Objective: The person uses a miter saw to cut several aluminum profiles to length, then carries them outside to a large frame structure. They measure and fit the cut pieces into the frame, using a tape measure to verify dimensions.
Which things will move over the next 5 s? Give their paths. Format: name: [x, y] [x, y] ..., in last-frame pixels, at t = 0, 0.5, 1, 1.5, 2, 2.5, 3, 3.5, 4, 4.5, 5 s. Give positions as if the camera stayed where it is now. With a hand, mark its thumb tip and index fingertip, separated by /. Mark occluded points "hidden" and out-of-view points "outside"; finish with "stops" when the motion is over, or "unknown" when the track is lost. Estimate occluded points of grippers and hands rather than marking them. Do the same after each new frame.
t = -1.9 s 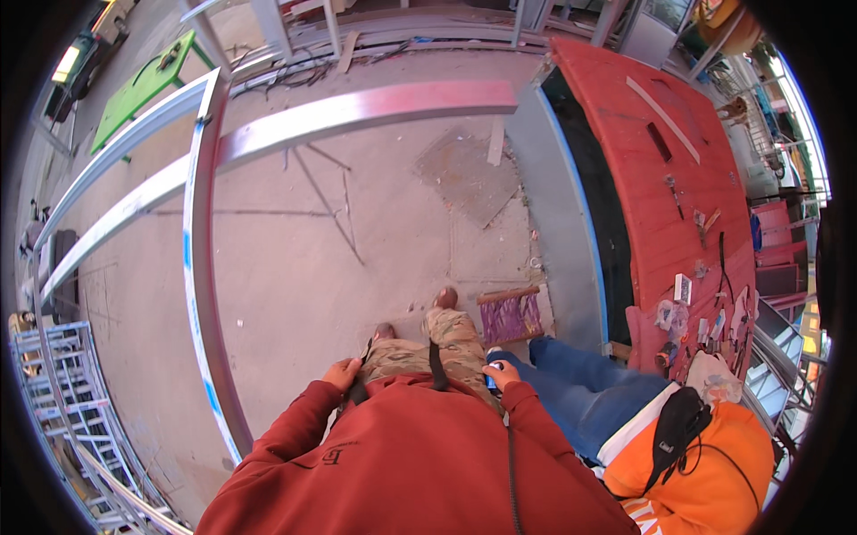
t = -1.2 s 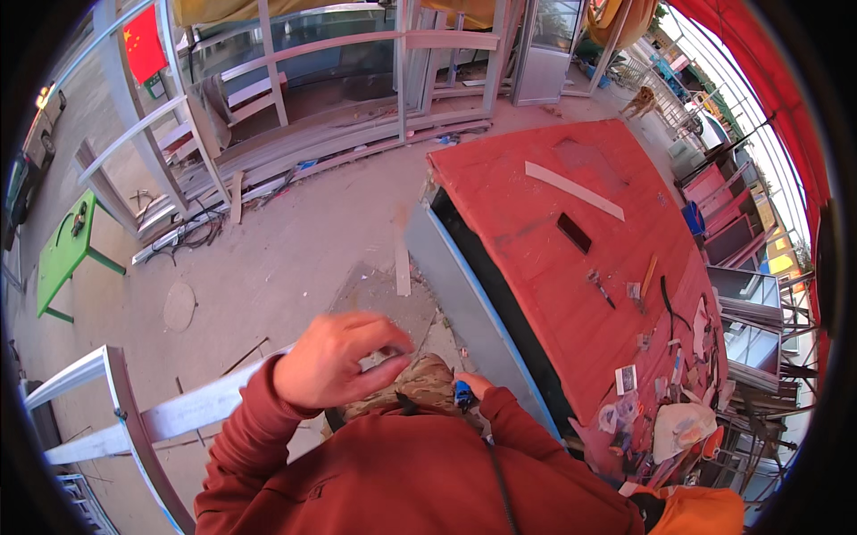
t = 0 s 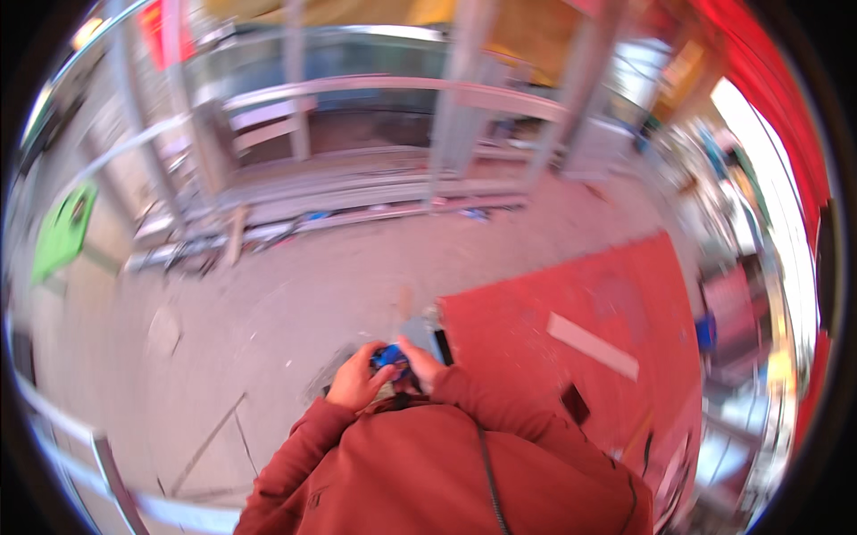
blue tape measure: [390, 360] [308, 316] [217, 296] [152, 242] [94, 248] [82, 254] [57, 259] [37, 274] [23, 280] hidden hidden
left hand: [394, 371]/[385, 348] [298, 316]/[291, 310] [213, 298]/[221, 300] [92, 347]/[94, 346] [132, 364]/[139, 366] [57, 364]/[62, 365] [58, 362]/[62, 364] [25, 343]/[29, 347] unknown
right hand: [404, 336]/[392, 363] [314, 286]/[314, 270] [214, 304]/[210, 298] [172, 250]/[184, 246] [87, 257]/[95, 254] [78, 260]/[84, 256] [53, 262]/[57, 262] [35, 276]/[39, 274] [21, 284]/[24, 282] unknown

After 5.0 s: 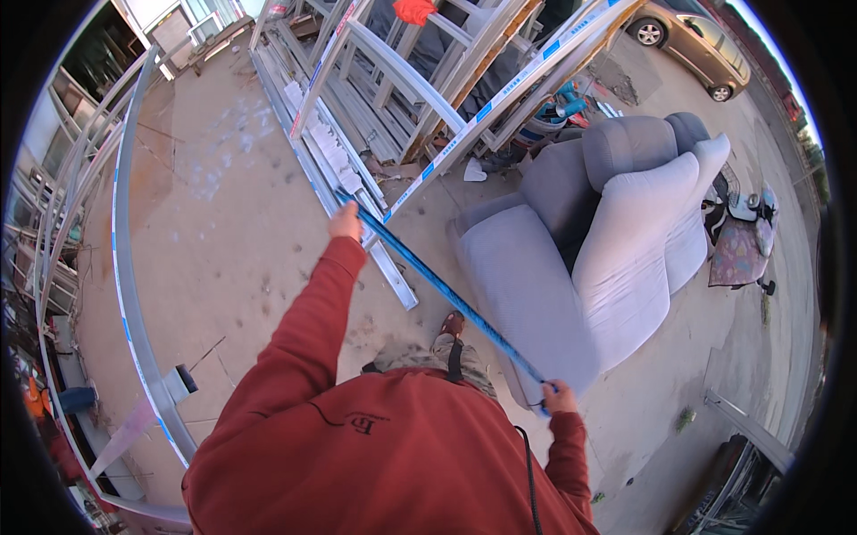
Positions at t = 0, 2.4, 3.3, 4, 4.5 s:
blue tape measure: [548, 401] [714, 54] [731, 76] [664, 85] [598, 107]
left hand: [351, 198]/[358, 206] [434, 130]/[423, 131] [427, 128]/[422, 127] outside outside
right hand: [548, 385]/[550, 384] [732, 60]/[736, 69] [710, 19]/[718, 32] [663, 70]/[662, 79] [615, 100]/[603, 102]

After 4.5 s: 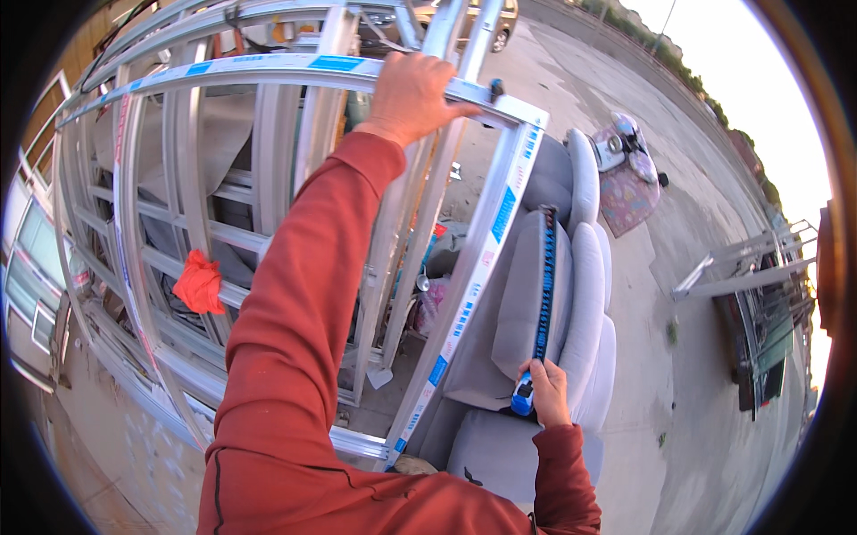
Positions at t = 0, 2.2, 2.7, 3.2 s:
blue tape measure: [524, 395] [726, 199] [269, 371] [666, 192]
left hand: [474, 113]/[448, 78] [232, 418]/[233, 417] [308, 425]/[303, 425] [313, 429]/[306, 431]

